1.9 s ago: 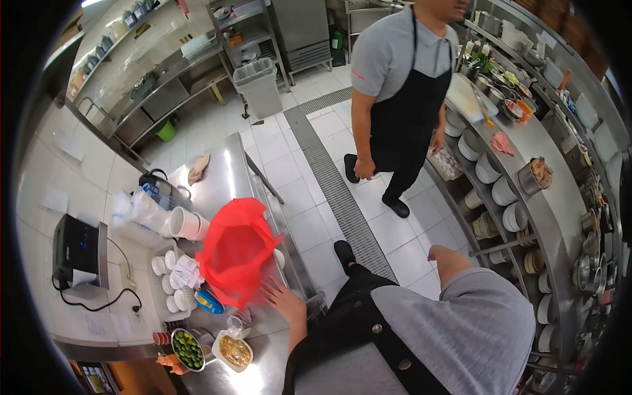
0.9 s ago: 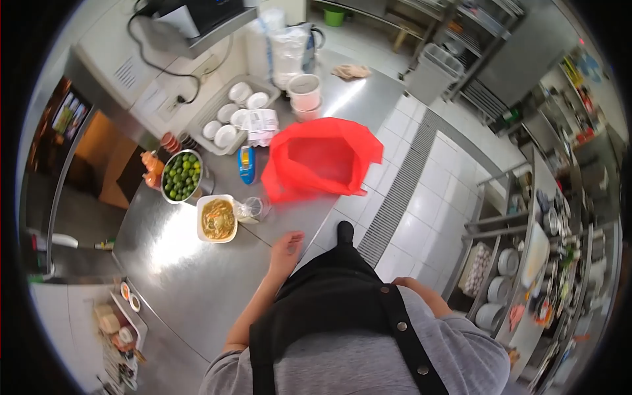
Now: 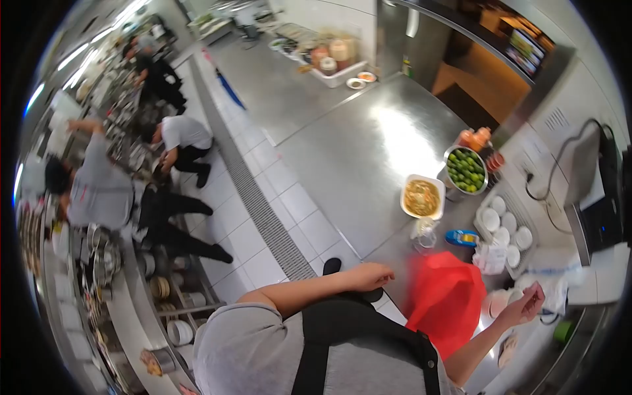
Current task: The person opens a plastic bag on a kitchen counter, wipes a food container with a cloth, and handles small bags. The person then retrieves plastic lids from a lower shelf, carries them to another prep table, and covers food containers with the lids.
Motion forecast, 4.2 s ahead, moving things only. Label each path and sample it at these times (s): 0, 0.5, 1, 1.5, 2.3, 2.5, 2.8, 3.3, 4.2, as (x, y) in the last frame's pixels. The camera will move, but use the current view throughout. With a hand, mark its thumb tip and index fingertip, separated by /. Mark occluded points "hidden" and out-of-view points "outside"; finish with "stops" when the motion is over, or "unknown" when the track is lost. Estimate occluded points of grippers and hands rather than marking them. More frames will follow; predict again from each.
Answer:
left hand: (386, 282)/(391, 279) (303, 292)/(307, 285) (223, 345)/(224, 347) (275, 354)/(276, 357) (283, 337)/(285, 342) (284, 351)/(287, 356) (254, 304)/(257, 306) (251, 275)/(256, 273) (151, 330)/(139, 328)
right hand: (535, 287)/(534, 286) (348, 250)/(349, 239) (345, 243)/(350, 221) (324, 212)/(341, 209) (314, 208)/(311, 190) (314, 207)/(309, 189) (314, 208)/(308, 190) (317, 208)/(309, 187) (301, 241)/(300, 239)

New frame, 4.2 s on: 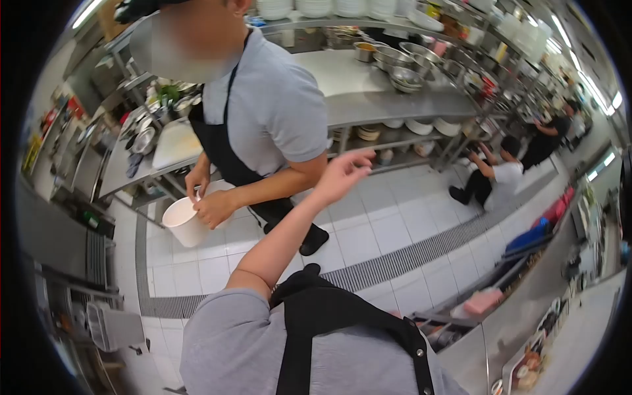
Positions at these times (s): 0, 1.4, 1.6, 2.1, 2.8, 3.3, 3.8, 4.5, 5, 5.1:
left hand: (366, 172)/(371, 151) (177, 135)/(163, 136) (164, 180)/(154, 192) (346, 267)/(341, 272) (288, 289)/(288, 292) (313, 320)/(315, 322) (231, 314)/(239, 318) (230, 307)/(232, 313) (172, 305)/(174, 308) (159, 294)/(160, 297)
right hand: (386, 313)/(387, 310) (439, 222)/(441, 224) (432, 143)/(431, 145) (412, 194)/(411, 198) (339, 211)/(340, 209) (293, 198)/(291, 198) (234, 202)/(239, 200) (159, 204)/(163, 201) (79, 156)/(73, 181) (74, 170)/(68, 193)

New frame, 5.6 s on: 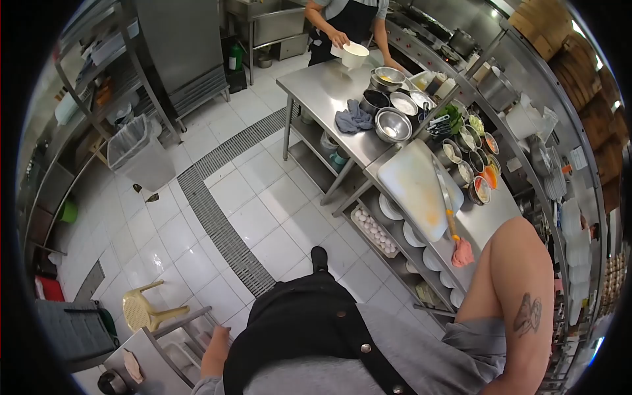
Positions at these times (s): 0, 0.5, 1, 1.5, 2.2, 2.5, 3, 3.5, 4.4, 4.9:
left hand: (234, 322)/(232, 327) (247, 297)/(245, 297) (234, 311)/(232, 313) (253, 289)/(250, 292) (322, 238)/(316, 236) (296, 240)/(289, 242) (323, 227)/(316, 225) (306, 246)/(297, 244) (325, 234)/(317, 232) (306, 265)/(299, 262)
right hand: outside outside outside (518, 362)/(511, 368) (516, 243)/(510, 239) (429, 230)/(428, 235) (386, 233)/(385, 235) (400, 287)/(401, 292) (404, 268)/(403, 271) (397, 273)/(398, 276)

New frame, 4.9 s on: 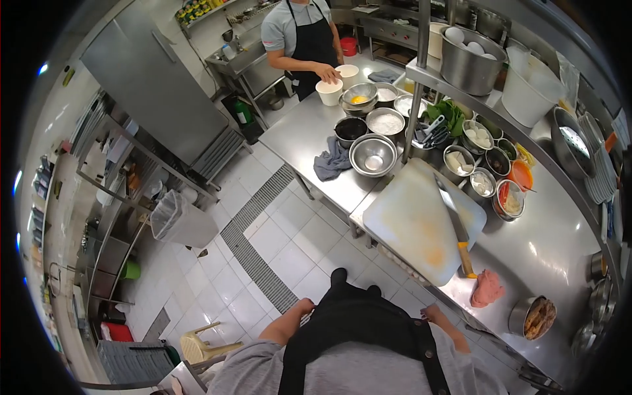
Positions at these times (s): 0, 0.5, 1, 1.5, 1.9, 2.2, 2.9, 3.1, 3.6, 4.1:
left hand: (317, 312)/(312, 308) (330, 283)/(325, 284) (330, 290)/(326, 289) (339, 266)/(337, 263) (359, 246)/(356, 246) (357, 249)/(354, 247) (395, 304)/(397, 301) (397, 294)/(399, 289) outside unknown
right hand: (420, 310)/(421, 313) (410, 312)/(411, 315) (408, 334)/(407, 337) (400, 340)/(399, 342) (359, 350)/(357, 350) (346, 339)/(344, 338) (368, 357)/(365, 356) (358, 377)/(354, 378) (328, 368)/(325, 368) outside/(338, 394)

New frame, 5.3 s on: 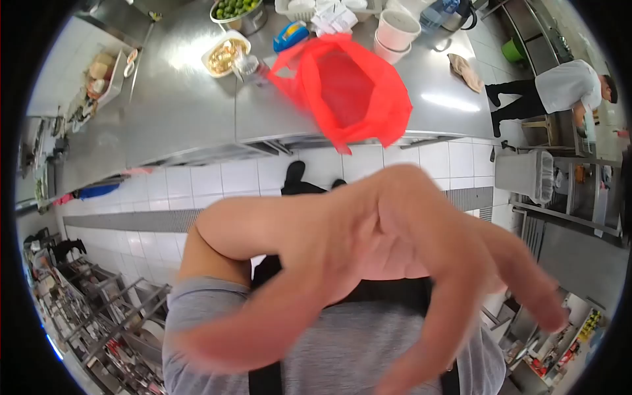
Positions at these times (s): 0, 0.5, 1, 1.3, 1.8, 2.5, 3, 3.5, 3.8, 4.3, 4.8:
white plastic basket: hidden hidden hidden hidden hidden (414, 125) (438, 143) (423, 142) stops
clear round plastic lid: hidden hidden hidden hidden hidden hidden hidden hidden hidden (416, 134) (428, 150)
right hand: (405, 184)/(405, 183) (368, 243)/(368, 246) (334, 213)/(336, 215) (340, 234)/(340, 238) (365, 212)/(363, 216) (409, 128)/(408, 133) (430, 159)/(435, 158) (415, 149)/(416, 144) (408, 148)/(407, 139) (415, 140)/(416, 133) (431, 165)/(434, 164)

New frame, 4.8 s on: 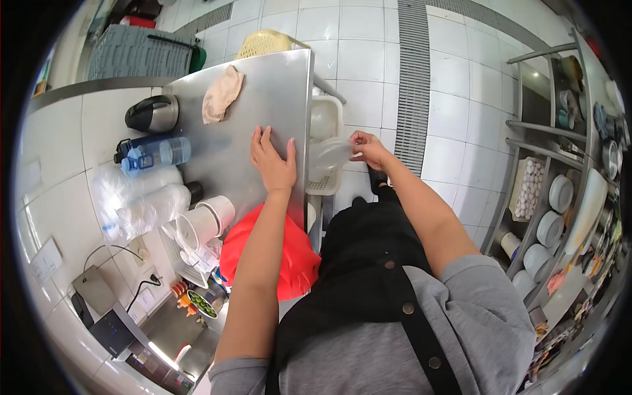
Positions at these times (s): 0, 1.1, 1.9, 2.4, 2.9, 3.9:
clear round plastic lid: (331, 153) (383, 231) (479, 249) (517, 230) (467, 237) (443, 267)
left hand: (292, 141)/(268, 129) (367, 219)/(366, 198) (320, 177)/(315, 177) (315, 168)/(317, 168) (319, 190)/(318, 188) (304, 168)/(314, 168)
right hand: (351, 149)/(351, 143) (420, 241)/(411, 233) (490, 239)/(488, 234) (524, 236)/(524, 234) (475, 240)/(478, 240) (449, 267)/(452, 269)

